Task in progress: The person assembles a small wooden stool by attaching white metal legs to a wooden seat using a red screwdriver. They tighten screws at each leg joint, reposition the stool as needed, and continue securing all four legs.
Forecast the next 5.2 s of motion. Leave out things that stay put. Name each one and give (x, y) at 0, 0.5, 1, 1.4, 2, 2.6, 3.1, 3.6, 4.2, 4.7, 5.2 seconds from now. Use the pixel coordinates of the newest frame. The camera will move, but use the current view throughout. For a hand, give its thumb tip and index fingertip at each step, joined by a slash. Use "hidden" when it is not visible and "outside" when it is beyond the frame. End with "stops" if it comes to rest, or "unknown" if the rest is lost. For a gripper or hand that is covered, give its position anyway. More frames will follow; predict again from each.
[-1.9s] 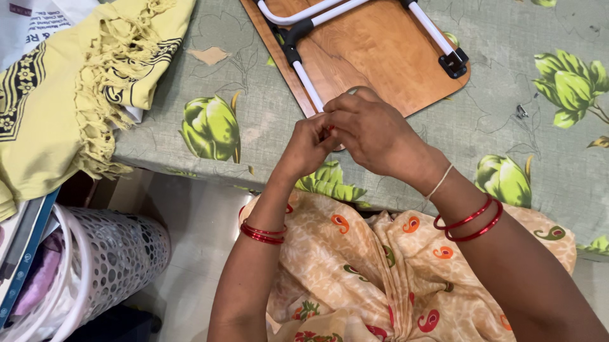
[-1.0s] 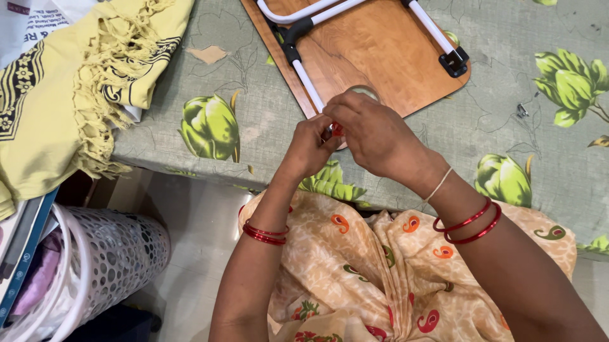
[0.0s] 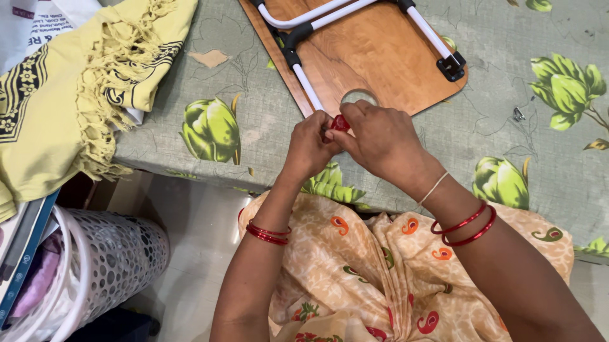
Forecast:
red screwdriver: (340, 124) (336, 131) (337, 134) (335, 132) (336, 133) (336, 135) (332, 134) (334, 138) (339, 130) (343, 122) (335, 133)
left hand: (344, 141)/(333, 126) (342, 140)/(339, 128) (346, 143)/(350, 121) (346, 137)/(335, 124) (342, 141)/(341, 131) (346, 146)/(345, 133) (346, 141)/(337, 128) (347, 141)/(334, 131) (347, 140)/(344, 130) stops
right hand: (331, 135)/(349, 122) (342, 136)/(335, 125) (342, 127)/(350, 122) (335, 140)/(335, 126) (346, 136)/(339, 131) (352, 134)/(348, 130) (335, 135)/(348, 126) (351, 141)/(336, 135) (352, 132)/(350, 126) (331, 132)/(355, 119) (342, 138)/(336, 131)

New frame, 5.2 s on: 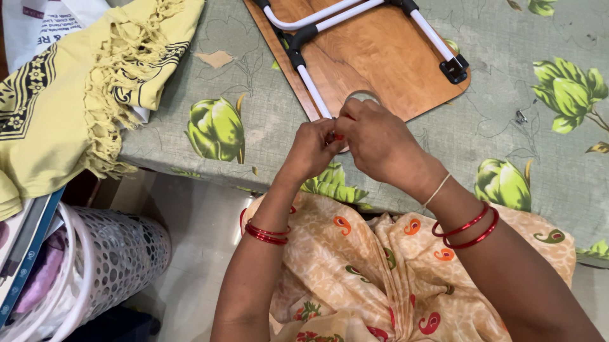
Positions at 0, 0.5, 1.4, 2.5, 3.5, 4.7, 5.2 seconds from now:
wooden stool with white folding legs: (356, 50) (356, 50) (356, 50) (356, 50) (356, 50) (330, 41) (290, 51)
red screwdriver: (338, 136) (336, 136) (361, 133) (464, 154) (568, 169) (461, 129) (424, 120)
left hand: (342, 144)/(343, 132) (347, 142)/(343, 129) (321, 152)/(323, 139) (389, 160)/(389, 155) (481, 136)/(483, 130) (385, 152)/(378, 152) (320, 123)/(327, 119)
right hand: (346, 140)/(339, 133) (342, 137)/(349, 130) (369, 125)/(372, 121) (497, 147)/(493, 147) (588, 189)/(582, 193) (492, 142)/(488, 137) (447, 112)/(452, 105)

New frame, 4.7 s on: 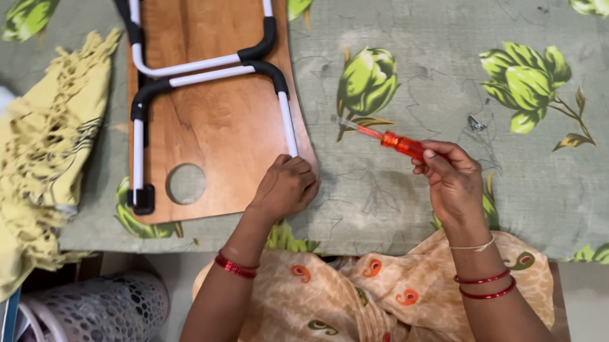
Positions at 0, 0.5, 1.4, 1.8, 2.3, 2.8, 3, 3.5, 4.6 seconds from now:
wooden stool with white folding legs: (214, 90) (190, 103) (190, 103) (190, 103) (190, 103) (200, 94) (211, 101) (220, 104) (220, 104)
red screwdriver: (394, 142) (335, 154) (299, 156) (302, 152) (286, 147) (283, 149) (291, 149) (302, 138) (298, 139)
left hand: (315, 186)/(309, 187) (245, 166)/(257, 156) (237, 169)/(256, 157) (236, 168)/(256, 155) (231, 166)/(250, 151) (240, 166)/(253, 148) (261, 161)/(270, 144) (307, 157)/(309, 137) (304, 164)/(309, 149)
right hand: (429, 153)/(426, 145) (354, 143)/(362, 130) (304, 147)/(312, 129) (307, 141)/(316, 122) (281, 126)/(295, 105) (276, 139)/(280, 110) (284, 144)/(282, 114) (302, 148)/(298, 116) (291, 151)/(307, 135)

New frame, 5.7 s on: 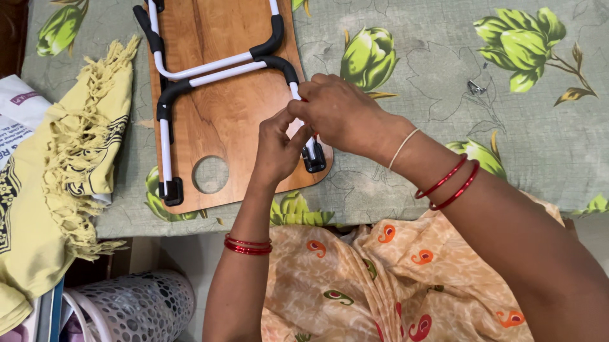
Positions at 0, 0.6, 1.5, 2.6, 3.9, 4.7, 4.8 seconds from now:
right hand: (308, 123)/(301, 115) (296, 116)/(310, 103) (298, 112)/(306, 108) (305, 117)/(304, 110) (300, 106)/(307, 107) (295, 110)/(299, 108) (300, 112)/(300, 108)

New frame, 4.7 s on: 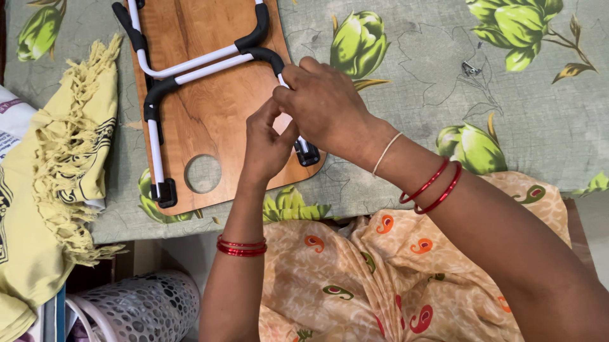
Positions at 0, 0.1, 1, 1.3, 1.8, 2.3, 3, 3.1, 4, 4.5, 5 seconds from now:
right hand: (284, 108)/(288, 106) (289, 110)/(290, 106) (289, 118)/(276, 114) (281, 114)/(285, 110) (279, 113)/(289, 104) (289, 124)/(279, 113) (279, 113)/(277, 107) (277, 116)/(290, 104) (289, 111)/(286, 103) (278, 109)/(287, 104) (275, 115)/(279, 106)

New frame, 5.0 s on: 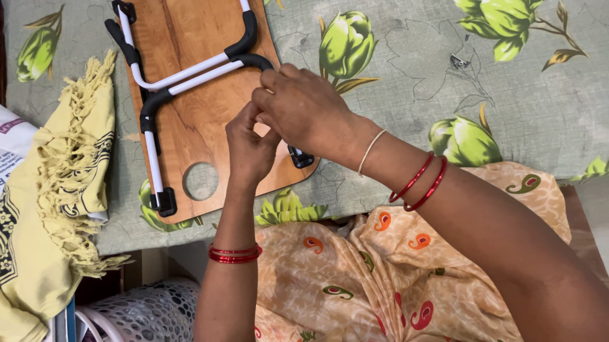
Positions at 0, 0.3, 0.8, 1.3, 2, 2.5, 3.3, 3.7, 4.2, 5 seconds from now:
left hand: (284, 123)/(278, 109) (287, 122)/(277, 110) (285, 123)/(276, 112) (284, 125)/(282, 113) (284, 123)/(277, 111) (285, 128)/(282, 112) (283, 130)/(280, 121) (288, 129)/(282, 112) (288, 129)/(282, 121) (284, 129)/(279, 116)
right hand: (263, 119)/(267, 110) (273, 113)/(274, 110) (264, 116)/(275, 108) (269, 120)/(266, 113) (270, 118)/(266, 113) (277, 125)/(265, 122) (271, 127)/(261, 122) (273, 120)/(269, 115) (264, 119)/(273, 109) (266, 121)/(267, 119)

